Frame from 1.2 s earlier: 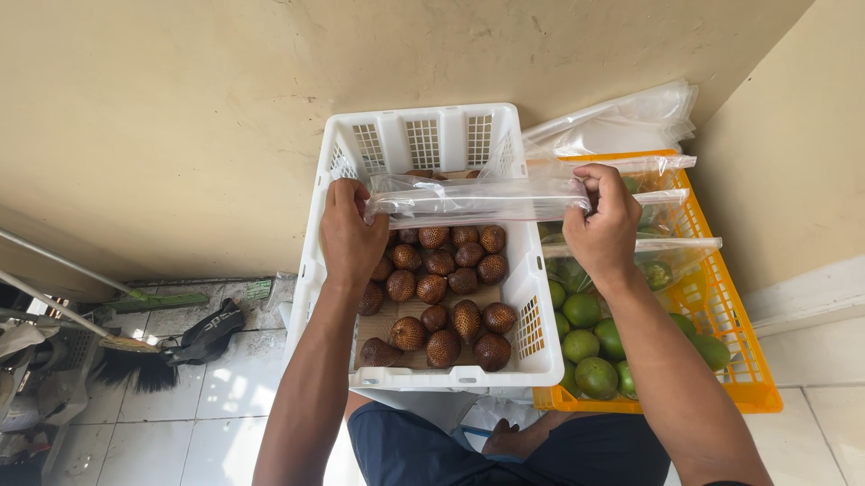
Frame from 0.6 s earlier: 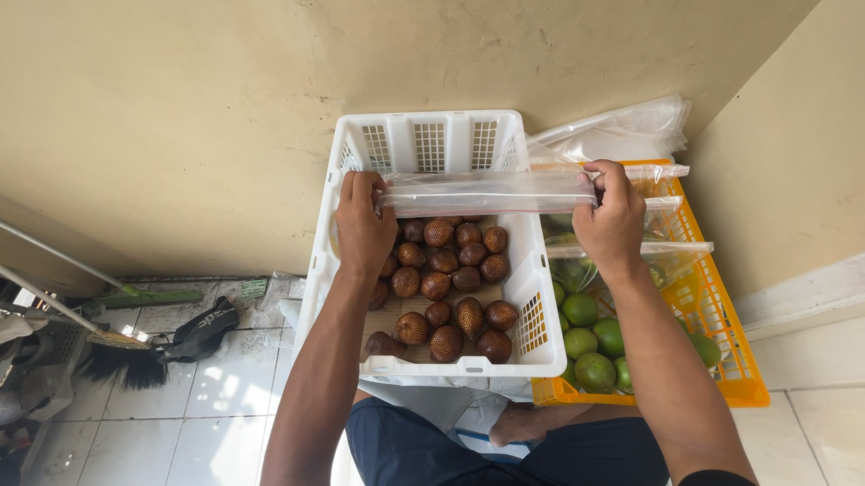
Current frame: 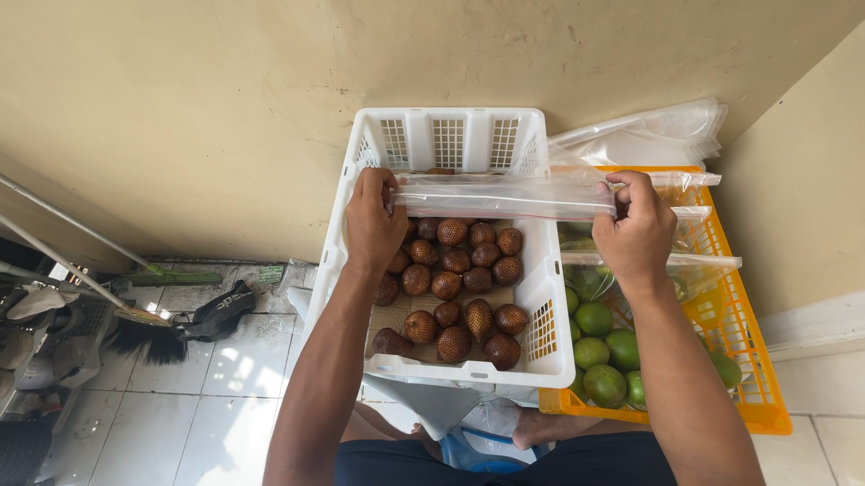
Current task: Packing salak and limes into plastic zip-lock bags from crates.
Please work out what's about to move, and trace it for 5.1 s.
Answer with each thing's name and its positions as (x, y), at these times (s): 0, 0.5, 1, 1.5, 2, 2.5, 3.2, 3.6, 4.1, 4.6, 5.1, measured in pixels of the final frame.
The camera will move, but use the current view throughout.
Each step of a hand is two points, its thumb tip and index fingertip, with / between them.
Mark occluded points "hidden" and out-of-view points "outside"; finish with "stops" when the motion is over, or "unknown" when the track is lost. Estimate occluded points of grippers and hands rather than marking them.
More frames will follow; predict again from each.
clear plastic zip-lock bag: (503, 196) (487, 197) (474, 185) (481, 183) (501, 185) (505, 182) (524, 201) (518, 194) (506, 175) (499, 181) (510, 182)
left hand: (394, 192)/(393, 187) (384, 190)/(383, 177) (383, 179)/(376, 182) (391, 181)/(384, 179) (406, 185)/(397, 175) (413, 180)/(409, 169) (420, 180)/(423, 184) (432, 196)/(426, 184) (404, 173)/(408, 170) (406, 167)/(400, 161) (410, 179)/(409, 172)
right hand: (605, 185)/(610, 182) (571, 215)/(586, 185) (577, 195)/(593, 174) (579, 198)/(591, 177) (591, 191)/(591, 171) (603, 194)/(607, 183) (634, 188)/(626, 188) (599, 209)/(598, 180) (604, 191)/(609, 172) (582, 199)/(598, 186) (610, 183)/(617, 171)

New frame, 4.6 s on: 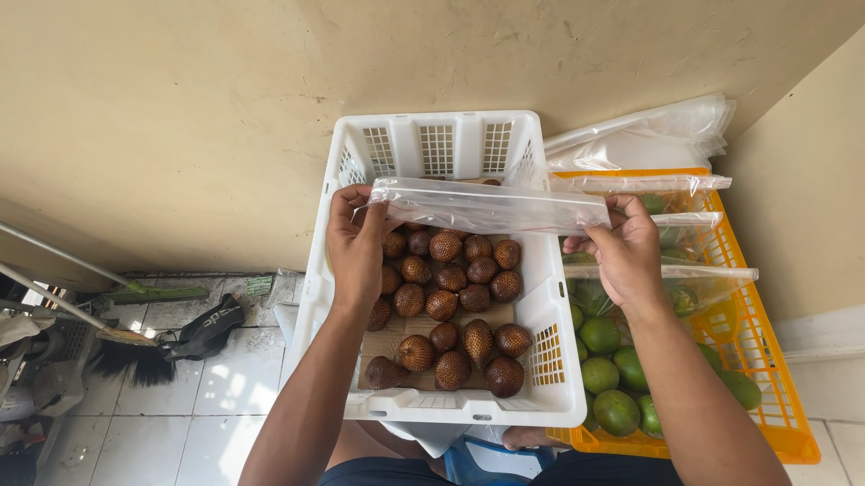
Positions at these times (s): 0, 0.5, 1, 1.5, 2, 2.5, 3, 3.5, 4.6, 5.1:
clear plastic zip-lock bag: (489, 205) (503, 205) (518, 225) (525, 218) (517, 231) (499, 226) (503, 229) (540, 217) (515, 214) (522, 234)
left hand: (384, 197)/(377, 190) (391, 208)/(389, 199) (415, 213)/(419, 227) (428, 232)/(416, 206) (430, 235)/(403, 190) (505, 274)/(479, 227) (512, 282)/(475, 226) (457, 233)/(446, 203) (419, 215)/(423, 218) (406, 209)/(411, 220)
right hand: (582, 218)/(599, 204) (613, 201)/(620, 187) (625, 209)/(620, 205) (662, 203)/(661, 203) (599, 222)/(595, 207) (569, 234)/(568, 215) (592, 214)/(592, 201) (630, 214)/(623, 198) (617, 214)/(618, 197) (635, 202)/(632, 211)

